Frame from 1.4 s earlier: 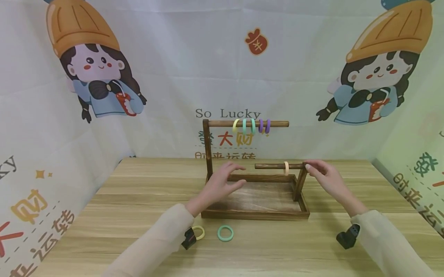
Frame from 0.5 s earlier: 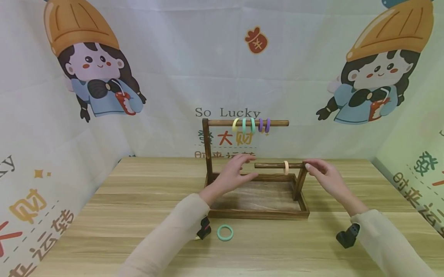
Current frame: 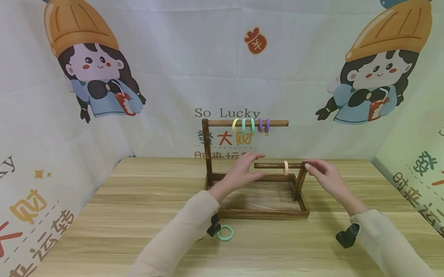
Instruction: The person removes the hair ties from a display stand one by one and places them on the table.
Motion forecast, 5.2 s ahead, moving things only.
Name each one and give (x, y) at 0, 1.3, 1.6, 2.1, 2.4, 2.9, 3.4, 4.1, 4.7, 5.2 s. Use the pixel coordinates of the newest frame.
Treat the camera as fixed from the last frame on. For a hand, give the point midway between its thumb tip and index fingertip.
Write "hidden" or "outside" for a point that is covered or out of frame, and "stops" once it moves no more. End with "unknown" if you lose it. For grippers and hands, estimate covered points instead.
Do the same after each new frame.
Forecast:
peach hair tie: (286, 167) (286, 167) (286, 167) (286, 167) (287, 166) (287, 166) (282, 164) (267, 164) (255, 164) (249, 168)
left hand: (258, 162) (278, 161) (278, 162) (279, 163) (279, 164) (279, 165) (274, 163) (261, 162) (251, 162) (245, 165)

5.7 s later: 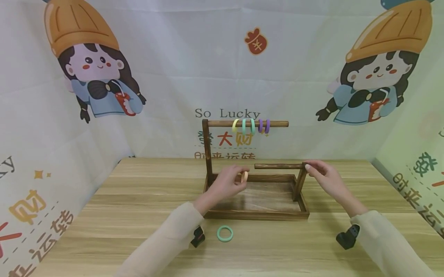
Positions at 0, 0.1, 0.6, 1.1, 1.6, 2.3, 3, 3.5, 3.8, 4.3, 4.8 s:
peach hair tie: (245, 176) (244, 178) (244, 186) (250, 197) (254, 211) (254, 225) (252, 232) stops
left hand: (241, 173) (241, 175) (243, 182) (246, 193) (250, 207) (250, 220) (248, 226) (247, 229) (247, 225) (238, 203) (220, 186)

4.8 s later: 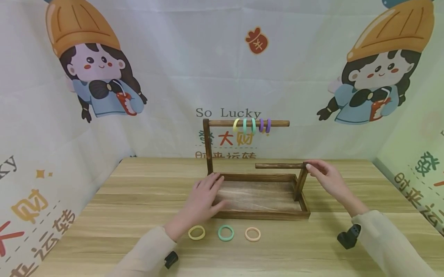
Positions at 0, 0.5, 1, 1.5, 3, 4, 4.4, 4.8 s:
left hand: (221, 185) (208, 191) (207, 194) (206, 195) unknown
right hand: (295, 161) (295, 162) (295, 161) (296, 150) (262, 123) (257, 126) (258, 127) (266, 126)

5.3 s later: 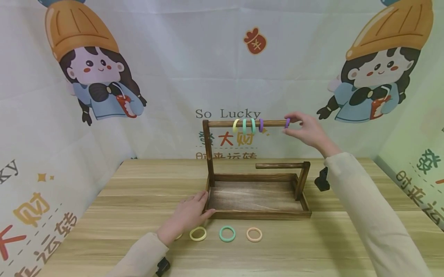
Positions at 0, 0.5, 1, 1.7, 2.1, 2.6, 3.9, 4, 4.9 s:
purple hair tie: (287, 123) (299, 123) (305, 126) (305, 136) (307, 141) (307, 151) (293, 187) (293, 189) (285, 213)
right hand: (274, 125) (284, 124) (292, 126) (292, 135) (294, 140) (294, 150) (281, 184) (281, 186) (273, 209)

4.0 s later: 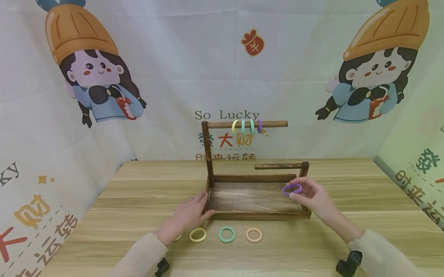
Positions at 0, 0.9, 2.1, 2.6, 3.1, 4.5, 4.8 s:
purple hair tie: (292, 189) (284, 214) (279, 232) (279, 236) stops
right hand: (280, 186) (272, 209) (266, 226) (270, 217) (281, 183) (281, 123) (270, 120)

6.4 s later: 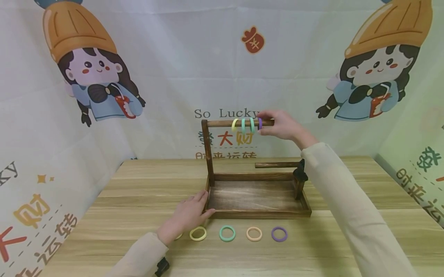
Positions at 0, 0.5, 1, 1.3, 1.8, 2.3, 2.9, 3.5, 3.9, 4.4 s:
purple hair tie: (260, 124) (262, 123) (272, 122) (276, 121) (283, 121) (290, 122) (299, 127) (299, 133) (301, 139) (300, 154)
right hand: (250, 126) (251, 127) (260, 124) (263, 123) (269, 123) (275, 123) (285, 126) (285, 131) (287, 138) (287, 152)

